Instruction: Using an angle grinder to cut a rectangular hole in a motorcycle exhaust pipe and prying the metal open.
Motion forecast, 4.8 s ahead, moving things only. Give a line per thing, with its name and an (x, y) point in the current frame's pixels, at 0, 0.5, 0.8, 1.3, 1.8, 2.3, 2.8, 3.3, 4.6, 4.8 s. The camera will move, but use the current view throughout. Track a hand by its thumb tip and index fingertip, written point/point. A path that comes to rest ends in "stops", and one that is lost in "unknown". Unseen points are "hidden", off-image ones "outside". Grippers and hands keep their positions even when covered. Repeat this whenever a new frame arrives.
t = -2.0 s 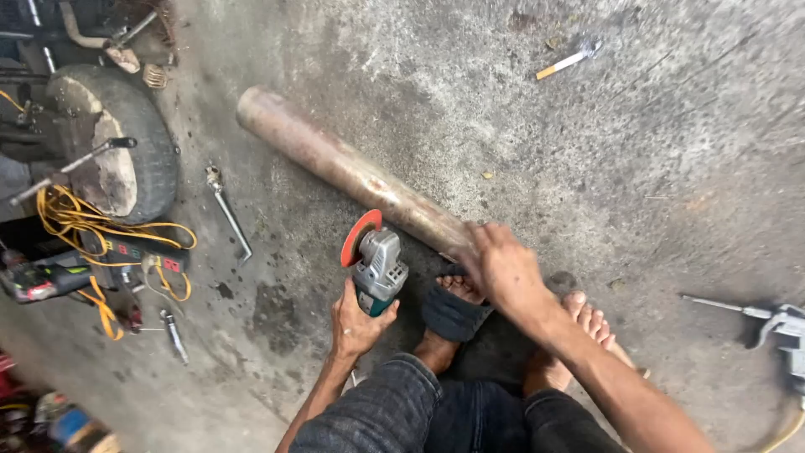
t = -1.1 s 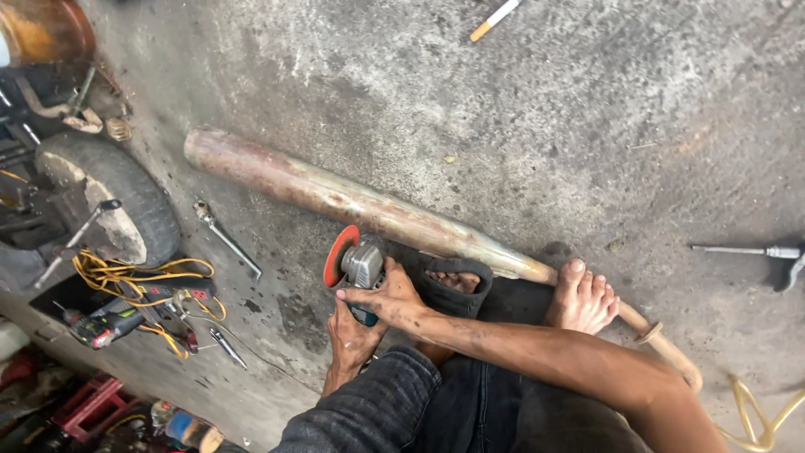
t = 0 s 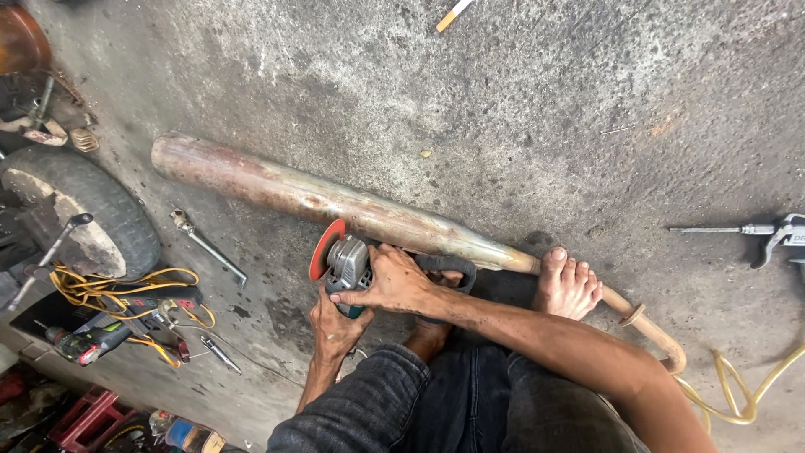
left hand: (368, 306)/(334, 279) (369, 307)/(332, 279) (367, 310)/(329, 286) (363, 306)/(329, 282) (362, 305)/(333, 282) (370, 305)/(335, 282) (463, 278)/(431, 256) (464, 277)/(433, 255) (462, 278)/(431, 256) (369, 300)/(339, 278)
right hand: (336, 301)/(371, 256) (334, 301)/(367, 260) (337, 309)/(367, 269) (337, 300)/(367, 263) (337, 299)/(367, 262) (331, 298)/(364, 260) (333, 286)/(362, 240) (340, 293)/(372, 259) stops

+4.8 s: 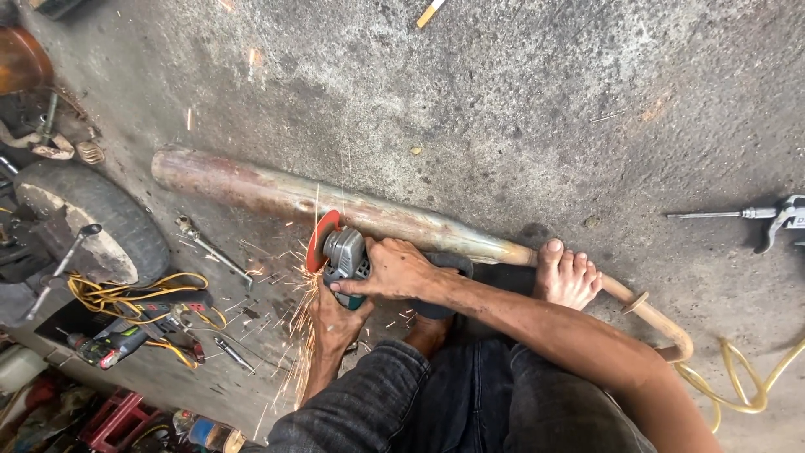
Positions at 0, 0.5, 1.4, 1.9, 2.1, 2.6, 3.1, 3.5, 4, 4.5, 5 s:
angle grinder with red disc: (343, 255) (343, 256) (344, 255) (344, 254) (342, 256) (322, 305) (346, 303) (338, 286) (349, 275) (345, 271) (347, 266)
left hand: (368, 300)/(338, 279) (460, 276)/(428, 257) (370, 297)/(337, 278) (369, 298)/(336, 283) (369, 298)/(336, 283) (359, 345)/(310, 310) (387, 335)/(352, 313) (376, 320)/(343, 305) (380, 305)/(342, 286) (460, 280)/(425, 261) (462, 281)/(426, 260)
right hand: (335, 290)/(370, 258) (336, 290)/(372, 261) (334, 286)/(372, 260) (335, 286)/(372, 259) (334, 285)/(371, 260) (301, 350)/(321, 291) (300, 330)/(344, 299) (310, 337)/(350, 299) (330, 315)/(363, 283) (327, 309)/(357, 275) (334, 303)/(361, 268)

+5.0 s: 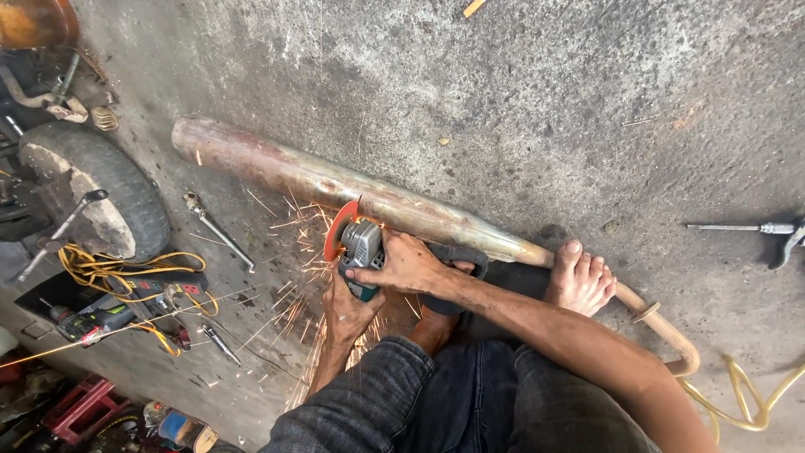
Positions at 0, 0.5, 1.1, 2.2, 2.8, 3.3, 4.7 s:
angle grinder with red disc: (360, 248) (363, 246) (359, 240) (360, 237) (360, 238) (360, 237) (335, 283)
left hand: (472, 275)/(437, 252) (386, 291)/(353, 265) (474, 276)/(437, 249) (472, 277)/(433, 248) (473, 276)/(433, 246) (473, 277)/(431, 246) (358, 319)/(337, 299)
right hand: (349, 279)/(376, 250) (350, 279)/(379, 253) (345, 264)/(375, 242) (344, 259)/(370, 239) (346, 260)/(372, 242) (343, 258)/(373, 243) (361, 286)/(373, 252)

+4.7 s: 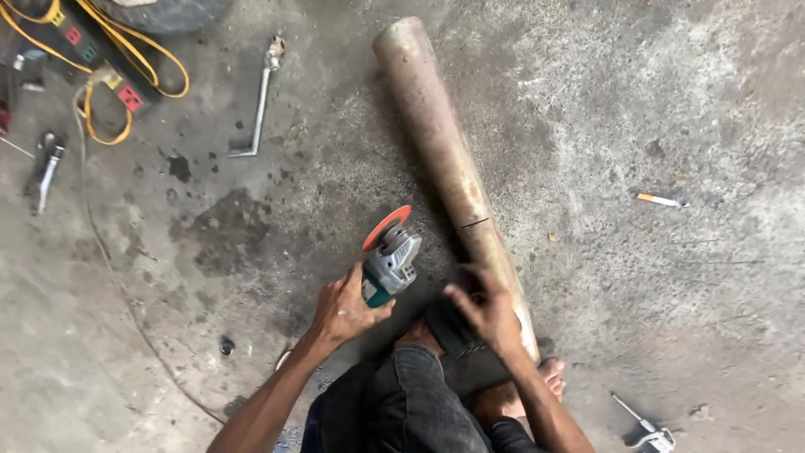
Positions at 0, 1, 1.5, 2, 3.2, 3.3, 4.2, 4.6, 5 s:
angle grinder with red disc: (390, 258) (416, 253) (435, 248) (455, 247) (451, 240) (450, 240) (457, 239) stops
rusty motorcycle exhaust pipe: (488, 254) (497, 261) (502, 265) stops
left hand: (394, 304)/(370, 270) (414, 299)/(395, 260) (429, 290)/(415, 247) (436, 289)/(426, 241) (421, 285)/(410, 235) (421, 285)/(411, 234) (425, 283)/(415, 239) (429, 285)/(417, 244) (424, 283)/(413, 245)
right hand: (446, 287)/(462, 266) (477, 281)/(517, 258) (485, 282)/(528, 250) (469, 282)/(465, 258) (481, 269)/(466, 249) (480, 270)/(465, 248) (491, 271)/(478, 259) (481, 274)/(473, 263) (488, 271)/(479, 264)

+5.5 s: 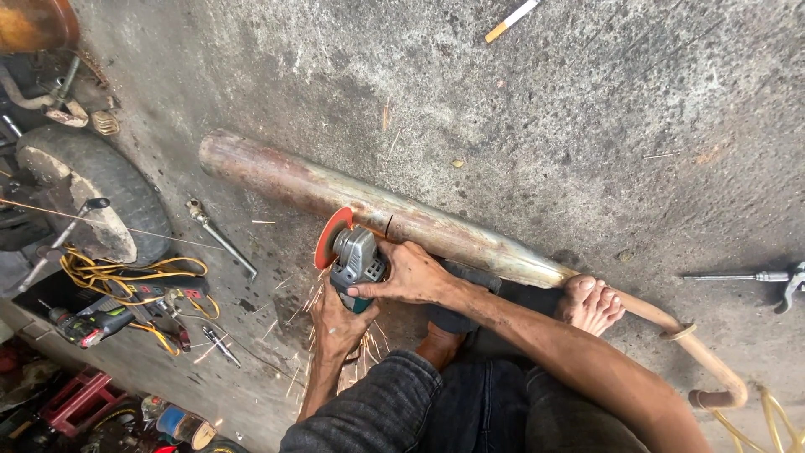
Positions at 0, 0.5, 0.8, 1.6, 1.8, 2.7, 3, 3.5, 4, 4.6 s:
angle grinder with red disc: (355, 258) (355, 256) (356, 256) (356, 256) (356, 254) (342, 301) (346, 297) (308, 346) (263, 403) (349, 264)
left hand: (373, 302)/(344, 277) (377, 298)/(347, 278) (376, 296)/(343, 277) (380, 296)/(346, 276) (380, 295)/(345, 272) (377, 336)/(340, 313) (382, 332)/(342, 304) unknown
right hand: (350, 297)/(375, 268) (351, 295)/(377, 264) (352, 289)/(379, 263) (354, 291)/(382, 268) (353, 290)/(380, 267) (325, 312)/(339, 289) (321, 313)/(333, 292) unknown

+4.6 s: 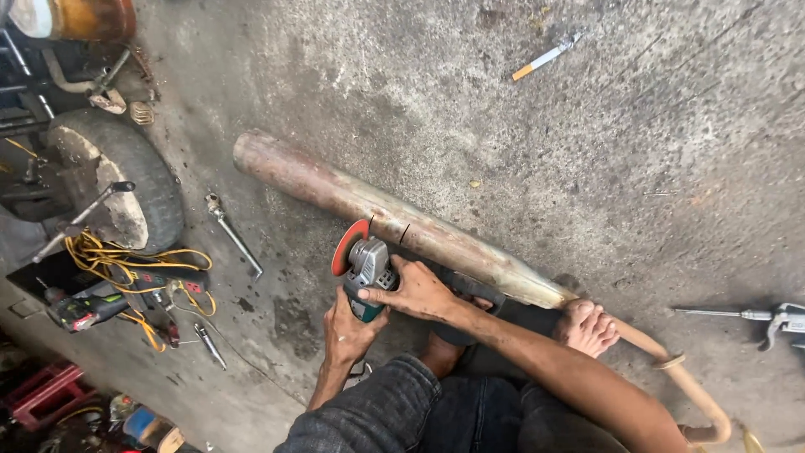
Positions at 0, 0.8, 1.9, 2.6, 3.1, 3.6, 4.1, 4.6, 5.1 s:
angle grinder with red disc: (366, 268) (370, 258) stops
right hand: (358, 298)/(385, 281) (368, 281)/(392, 268) stops

